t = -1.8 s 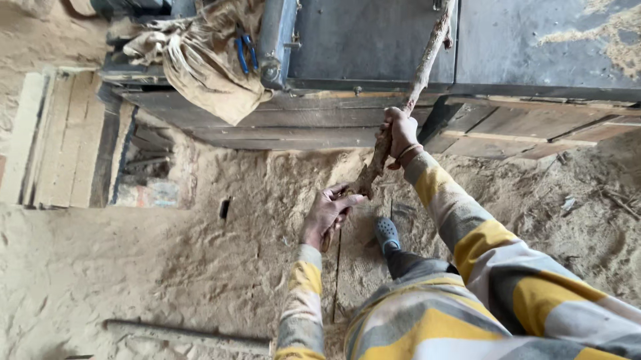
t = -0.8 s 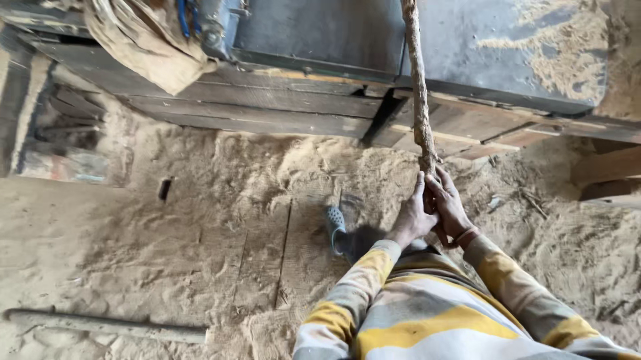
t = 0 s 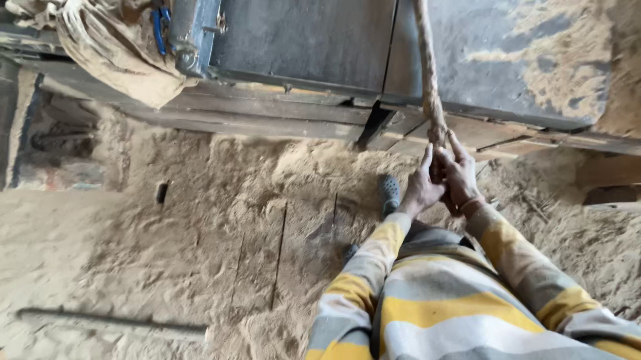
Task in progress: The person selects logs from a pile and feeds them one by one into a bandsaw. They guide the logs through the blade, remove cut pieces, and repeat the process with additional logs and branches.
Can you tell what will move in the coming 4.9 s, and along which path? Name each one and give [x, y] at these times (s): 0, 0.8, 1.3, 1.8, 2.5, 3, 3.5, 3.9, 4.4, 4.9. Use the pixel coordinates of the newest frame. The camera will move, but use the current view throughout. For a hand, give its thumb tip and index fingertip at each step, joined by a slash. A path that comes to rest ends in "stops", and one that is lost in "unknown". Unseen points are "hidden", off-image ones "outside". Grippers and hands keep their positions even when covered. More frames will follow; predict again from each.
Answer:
thin straight branch: [431, 92] [470, 29] hidden hidden hidden hidden hidden hidden hidden hidden
thick crooked branch: hidden outside outside [636, 25] [559, 116] [513, 138] [438, 98] [434, 83] [429, 103] [379, 168]
left hand: [447, 179]/[427, 141] [475, 94]/[461, 78] [480, 118]/[462, 100] [472, 97]/[465, 94] [461, 206]/[436, 201] [418, 257]/[407, 246] [377, 215]/[360, 218] [375, 192]/[356, 186] [348, 219]/[337, 225] [303, 297]/[292, 297]
right hand: [437, 148]/[450, 127] [513, 149]/[500, 147] outside [534, 81]/[528, 90] [541, 181]/[525, 176] [454, 196]/[452, 199] [405, 137]/[406, 143] [405, 111]/[406, 119] [389, 145]/[389, 151] [339, 223]/[344, 232]

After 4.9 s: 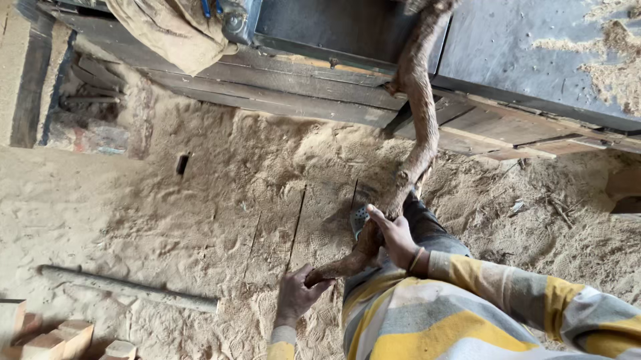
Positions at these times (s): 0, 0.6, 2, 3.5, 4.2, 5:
thick crooked branch: [421, 155] [478, 73] [405, 90] [455, 32] outside outside
left hand: [329, 279]/[316, 277] [434, 191]/[417, 199] [409, 182]/[397, 188] [504, 86]/[467, 57] [551, 50]/[502, 28] [557, 29]/[507, 12]
right hand: [372, 208]/[376, 217] [457, 112]/[459, 107] [406, 138]/[421, 102] [530, 70]/[518, 57] [580, 27]/[557, 20] [584, 8]/[560, 6]

